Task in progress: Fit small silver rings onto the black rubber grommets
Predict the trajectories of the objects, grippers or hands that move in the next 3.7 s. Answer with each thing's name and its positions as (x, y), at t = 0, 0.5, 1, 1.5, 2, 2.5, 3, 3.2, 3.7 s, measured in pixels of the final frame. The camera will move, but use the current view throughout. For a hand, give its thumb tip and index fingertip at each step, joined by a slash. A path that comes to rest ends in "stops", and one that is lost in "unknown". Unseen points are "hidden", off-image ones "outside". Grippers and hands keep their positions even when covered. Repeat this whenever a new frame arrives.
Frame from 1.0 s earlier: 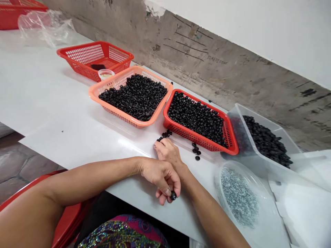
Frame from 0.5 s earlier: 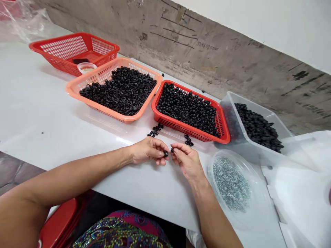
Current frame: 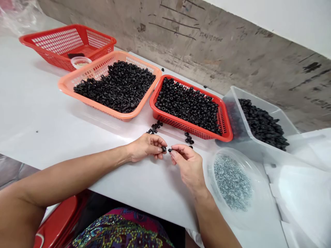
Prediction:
black rubber grommet: (164, 149) (165, 150) (165, 152) (165, 155) (161, 150) (166, 153) (208, 146) (228, 143) (293, 134)
left hand: (165, 152)/(166, 147) (167, 154)/(167, 151) (162, 154)/(169, 154) (161, 155)/(172, 157) (158, 152)/(165, 153) (165, 153)/(170, 156) (169, 155)/(175, 143) (168, 151)/(173, 142) (167, 146)/(169, 142)
right hand: (172, 151)/(171, 148) (170, 153)/(168, 152) (172, 155)/(166, 157) (169, 156)/(168, 157) (166, 153)/(161, 156) (167, 155)/(162, 149) (164, 155)/(160, 151) (163, 153)/(159, 153) (298, 126)/(306, 115)

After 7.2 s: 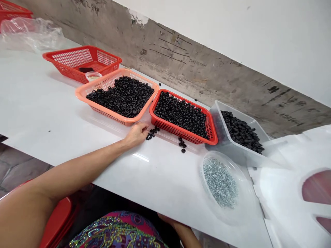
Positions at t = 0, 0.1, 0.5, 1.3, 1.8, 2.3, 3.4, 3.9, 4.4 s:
black rubber grommet: (183, 150) (183, 150) (183, 150) (186, 149) (160, 150) (158, 148) stops
left hand: (147, 131)/(150, 128) (147, 132)/(150, 129) (148, 132)/(151, 131) (151, 135)/(155, 132) (162, 153)/(164, 156) (158, 151)/(162, 149) (157, 149)/(159, 148) stops

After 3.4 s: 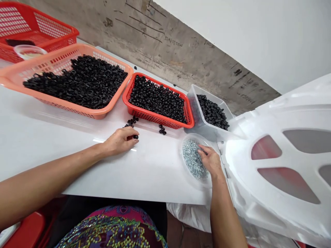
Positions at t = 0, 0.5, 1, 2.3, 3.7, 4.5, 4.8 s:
handful of small silver rings: hidden hidden (212, 151) (142, 127) stops
small silver ring: hidden hidden hidden hidden (154, 132) (147, 134) (145, 133)
left hand: (137, 139)/(140, 137) (137, 140)/(140, 137) (138, 139)/(140, 137) (137, 138)/(141, 135) (139, 137)/(138, 132) (138, 130)/(142, 130) (140, 135)/(139, 132)
right hand: (199, 150)/(198, 145) (204, 148)/(204, 151) (210, 142)/(208, 143) (155, 123)/(151, 122) (156, 134)/(153, 136) (147, 135)/(148, 134) (147, 134)/(145, 132)

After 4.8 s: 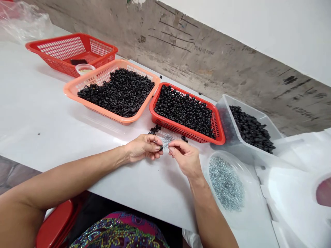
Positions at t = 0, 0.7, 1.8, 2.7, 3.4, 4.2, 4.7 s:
black rubber grommet: (160, 148) (161, 146) (160, 176) (162, 152) (163, 153) (163, 155) (162, 156)
small silver ring: (168, 147) (166, 147) (160, 175) (162, 151) hidden hidden hidden
small black plug: hidden hidden hidden (172, 151) (166, 154) (165, 156) (164, 157)
left hand: (163, 149)/(161, 145) (163, 148)/(162, 145) (162, 180)/(165, 176) (164, 155)/(164, 150) (164, 155)/(165, 153) (159, 156)/(164, 156) (158, 157)/(163, 160)
right hand: (170, 148)/(168, 146) (167, 149)/(167, 147) (159, 139)/(152, 140) (173, 152)/(171, 149) (168, 156)/(164, 153) (168, 159)/(165, 159) (167, 159)/(163, 159)

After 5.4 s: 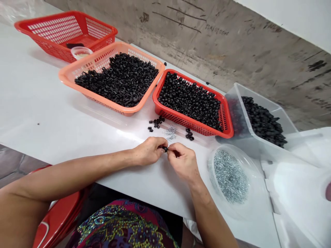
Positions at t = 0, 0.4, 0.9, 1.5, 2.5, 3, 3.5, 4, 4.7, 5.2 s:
black rubber grommet: (165, 148) (169, 150) (170, 151) (213, 142) hidden hidden hidden hidden hidden hidden
black rubber grommet: (192, 138) (192, 138) (192, 138) (192, 138) (192, 139) (182, 141) (162, 132) (162, 134) stops
left hand: (161, 150)/(167, 152) (166, 151)/(170, 153) (174, 162)/(179, 140) (168, 142)/(169, 128) (159, 128)/(160, 122) (166, 145)/(171, 141) (165, 136)/(163, 134) stops
right hand: (170, 152)/(166, 153) (170, 153)/(166, 146) (170, 154)/(164, 147) (212, 143)/(212, 133) (192, 141)/(193, 134) (181, 142)/(181, 141) (175, 140)/(167, 134) (176, 138)/(171, 139) (186, 141)/(181, 138) (181, 152)/(176, 154)

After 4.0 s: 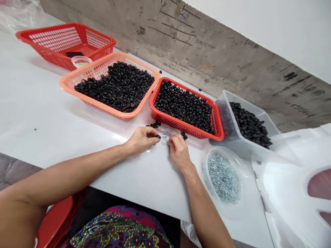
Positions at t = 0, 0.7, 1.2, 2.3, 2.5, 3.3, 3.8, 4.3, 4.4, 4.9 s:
black rubber grommet: (158, 137) (159, 138) (159, 139) (161, 146) (162, 148) (164, 153) (162, 163) (159, 173) (159, 173) (163, 155)
small silver ring: hidden hidden (173, 154) (175, 144) (169, 147) (165, 151) (162, 163) (159, 173) (159, 173) (163, 154)
small black plug: hidden hidden hidden hidden hidden hidden hidden hidden (156, 130) (169, 135)
left hand: (161, 140)/(158, 137) (161, 141)/(158, 139) (163, 141)/(159, 136) (162, 149)/(162, 145) (164, 150)/(163, 147) (165, 156)/(165, 152) (161, 166)/(164, 162) (158, 178)/(162, 175) (158, 177)/(163, 175) (163, 159)/(165, 155)
right hand: (172, 141)/(167, 143) (181, 144)/(177, 141) (177, 155)/(172, 157) (176, 144)/(176, 145) (173, 147)/(170, 145) (167, 152)/(168, 152) (188, 143)/(185, 139) (163, 135)/(160, 135) (158, 132)/(157, 132) (168, 136)/(168, 136)

